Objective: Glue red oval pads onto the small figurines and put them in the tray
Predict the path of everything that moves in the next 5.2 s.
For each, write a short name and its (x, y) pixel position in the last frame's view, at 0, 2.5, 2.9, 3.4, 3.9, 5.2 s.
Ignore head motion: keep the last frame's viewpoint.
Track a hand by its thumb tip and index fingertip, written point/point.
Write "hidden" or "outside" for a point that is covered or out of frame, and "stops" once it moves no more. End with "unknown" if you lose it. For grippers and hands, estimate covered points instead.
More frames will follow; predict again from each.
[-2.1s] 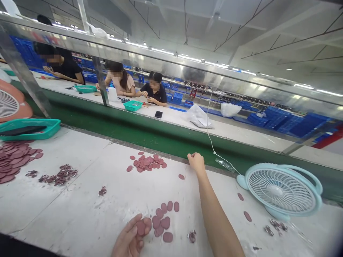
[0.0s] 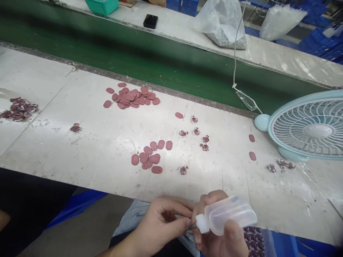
clear glue bottle: hidden hidden (237, 180) (230, 178) stops
red oval pad: hidden (182, 208) (175, 198) (161, 193) (172, 200) (182, 203)
small red and white figurine: (183, 170) (183, 170) (183, 170) (184, 173) (183, 208) (186, 202)
left hand: (197, 219)/(200, 228) (179, 210)/(181, 199) (171, 203)/(172, 192) (157, 193)/(159, 184) (168, 206)/(168, 196) (178, 209)/(179, 210)

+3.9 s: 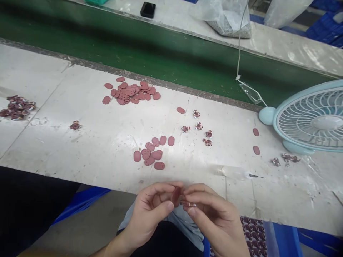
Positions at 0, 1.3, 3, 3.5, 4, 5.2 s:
red oval pad: (176, 196) (186, 199) hidden hidden hidden hidden
red oval pad: (159, 166) (159, 166) hidden hidden (181, 198) (197, 205)
small red and white figurine: (188, 204) (191, 197) outside outside hidden hidden
left hand: (173, 202)/(173, 192) (183, 205)/(183, 206) unknown
right hand: (188, 207)/(186, 201) (190, 205)/(190, 199) outside outside (279, 230)/(244, 214) unknown

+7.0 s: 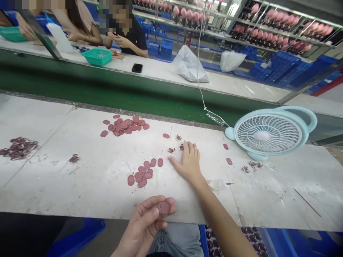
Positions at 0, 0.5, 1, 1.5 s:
small red and white figurine: (171, 151) (171, 151) (169, 157) (167, 208)
small red and white figurine: (182, 147) (182, 156) (182, 165) (182, 176)
left hand: (161, 206)/(164, 198) (155, 208)/(159, 200) (157, 208)/(161, 200) (156, 212)/(156, 202)
right hand: (170, 157)/(184, 140) (169, 178)/(176, 160) (171, 158)/(171, 155) (167, 208)/(165, 208)

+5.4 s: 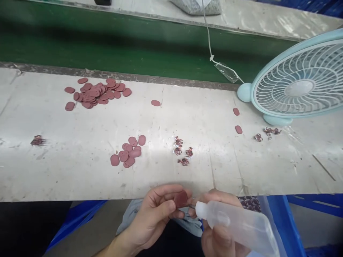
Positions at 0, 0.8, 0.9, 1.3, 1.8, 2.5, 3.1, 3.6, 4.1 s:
clear glue bottle: hidden (232, 225) (233, 224) (234, 226) (229, 164) (226, 160) stops
red oval pad: (181, 199) (180, 198) (180, 198) (181, 198) (175, 194) (161, 192) (166, 197) (167, 198) (167, 194)
small red and white figurine: (184, 162) (184, 162) (184, 162) (184, 162) (184, 162) (184, 170) (173, 196) (173, 196) (173, 192)
left hand: (177, 202)/(181, 188) (178, 202)/(182, 189) (178, 201)/(181, 188) (179, 201)/(182, 188) (172, 195)/(176, 184) (157, 192)/(163, 182) (165, 204)/(163, 200) (166, 201)/(166, 208) (167, 198)/(167, 205)

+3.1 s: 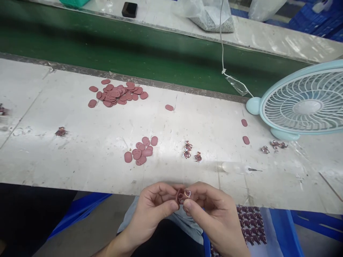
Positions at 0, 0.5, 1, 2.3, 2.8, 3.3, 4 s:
clear glue bottle: (234, 168) (234, 168) (234, 168) (234, 168) (234, 168) (234, 168) (245, 227)
red oval pad: (154, 141) (154, 141) (154, 141) hidden hidden (175, 214) (189, 205)
small red and white figurine: (186, 196) (185, 196) (186, 192) outside outside hidden hidden
left hand: (178, 203)/(176, 199) (179, 200)/(178, 207) (179, 197)/(179, 204) unknown
right hand: (183, 199)/(183, 197) (185, 200)/(184, 195) (185, 197)/(185, 194) outside outside (257, 193)/(223, 184) (242, 225)/(235, 203)

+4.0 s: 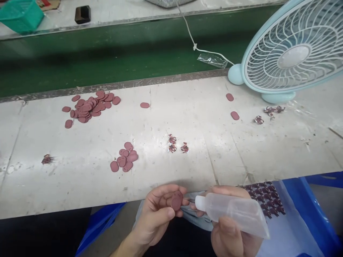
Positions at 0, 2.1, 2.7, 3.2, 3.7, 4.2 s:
clear glue bottle: (233, 212) hidden (233, 225) (224, 227) (237, 189) (234, 157)
red oval pad: (176, 201) (169, 203) (167, 203) (166, 204) (163, 204) (147, 196)
left hand: (176, 211)/(176, 186) (177, 216)/(173, 195) (177, 214)/(172, 195) (177, 216)/(172, 196) (173, 214)/(169, 196) (149, 195)/(151, 189)

